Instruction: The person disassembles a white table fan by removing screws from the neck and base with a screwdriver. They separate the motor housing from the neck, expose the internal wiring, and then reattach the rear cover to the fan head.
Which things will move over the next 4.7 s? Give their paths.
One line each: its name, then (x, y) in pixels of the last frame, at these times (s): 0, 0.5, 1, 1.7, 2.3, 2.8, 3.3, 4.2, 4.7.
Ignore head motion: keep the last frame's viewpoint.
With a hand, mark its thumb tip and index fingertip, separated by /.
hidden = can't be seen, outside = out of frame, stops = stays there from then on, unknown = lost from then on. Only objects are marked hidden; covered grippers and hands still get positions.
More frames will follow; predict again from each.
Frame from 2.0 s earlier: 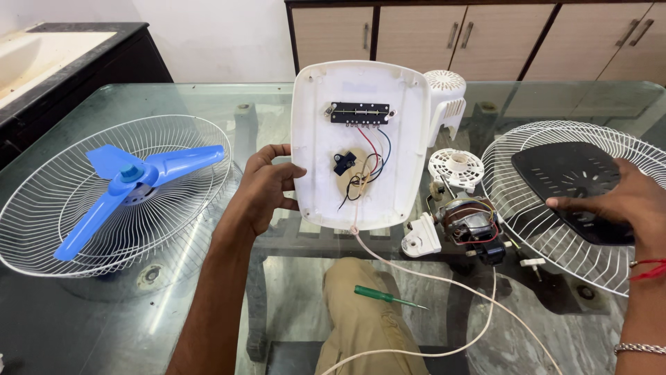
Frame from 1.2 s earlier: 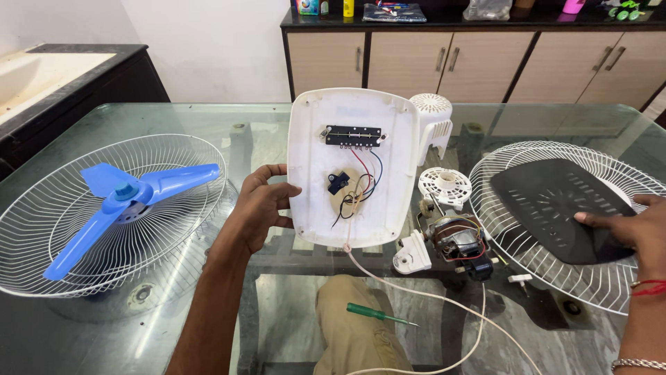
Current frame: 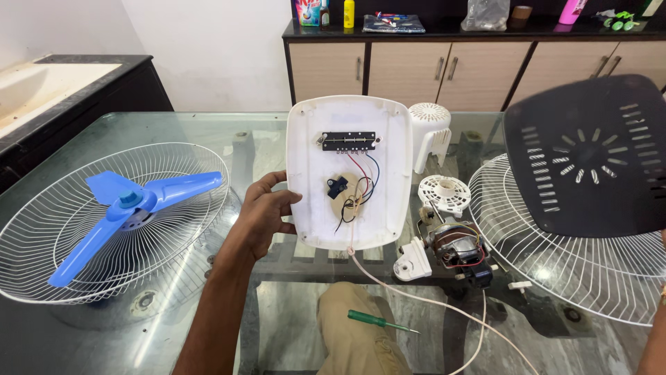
white fan base housing with cord: (349, 173) (347, 170) (327, 172) (292, 157) (291, 159) (293, 156) (340, 90) (341, 91) (320, 92)
black vented cover plate: (591, 156) (505, 148) (414, 160) (361, 181) (361, 169) (358, 165) (351, 168) stops
left hand: (297, 196)/(297, 178) (297, 194)/(300, 177) (298, 194)/(302, 177) (294, 193)/(300, 178) (299, 185)/(305, 174) (292, 175)/(313, 178) (309, 185)/(312, 173) (309, 177)/(275, 140) (327, 192)/(269, 146)
right hand: (647, 168)/(636, 166) (584, 144)/(564, 144) (481, 169)/(462, 167) (426, 194)/(413, 188) (424, 184)/(416, 183) (415, 185)/(409, 183) (412, 187)/(411, 185) (404, 189)/(407, 171) (404, 192)/(411, 172)

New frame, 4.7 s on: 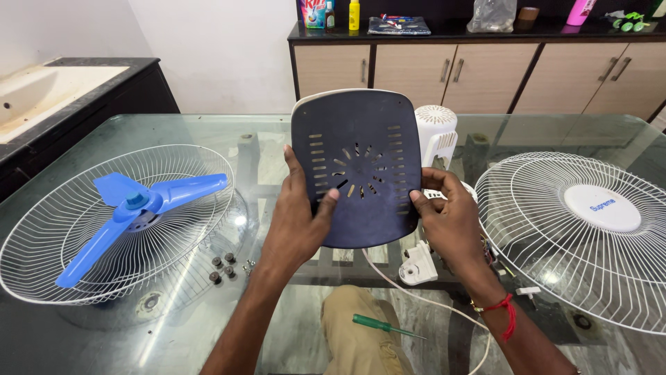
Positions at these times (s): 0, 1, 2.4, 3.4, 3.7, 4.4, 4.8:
white fan base housing with cord: (328, 93) (326, 93) (308, 101) hidden hidden hidden (349, 126)
black vented cover plate: (357, 169) (360, 168) (361, 170) (359, 170) (357, 174) (359, 189) (351, 196)
left hand: (334, 193)/(277, 146) (339, 219)/(279, 140) (340, 220)/(281, 139) (330, 216)/(276, 139) (328, 220)/(288, 137) (308, 182)/(312, 163) (299, 193)/(307, 184)
right hand: (412, 193)/(419, 173) (417, 192)/(424, 173) (415, 193)/(418, 180) (413, 194)/(419, 187) (410, 197)/(419, 177) (409, 184)/(401, 189) (400, 195)/(395, 195)

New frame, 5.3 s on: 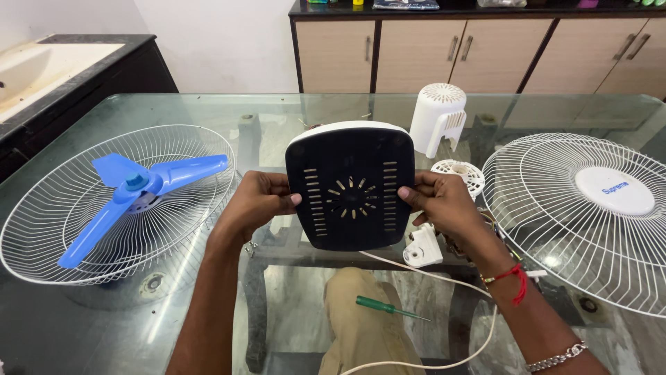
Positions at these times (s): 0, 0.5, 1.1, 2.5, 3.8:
white fan base housing with cord: (347, 125) (341, 130) (338, 131) stops
black vented cover plate: (351, 192) (346, 196) (344, 197) (337, 193) (337, 193)
small black rubber foot: (230, 241) (230, 241) (230, 241) (230, 241) (262, 227)
left hand: (301, 197)/(305, 187) (297, 200)/(293, 166) (291, 179)/(285, 153) (223, 235)/(230, 221) (242, 220)/(254, 218)
right hand: (401, 190)/(397, 184) (396, 196)/(394, 185) (399, 183)/(408, 161) (276, 274)/(283, 263) (303, 247)/(306, 236)

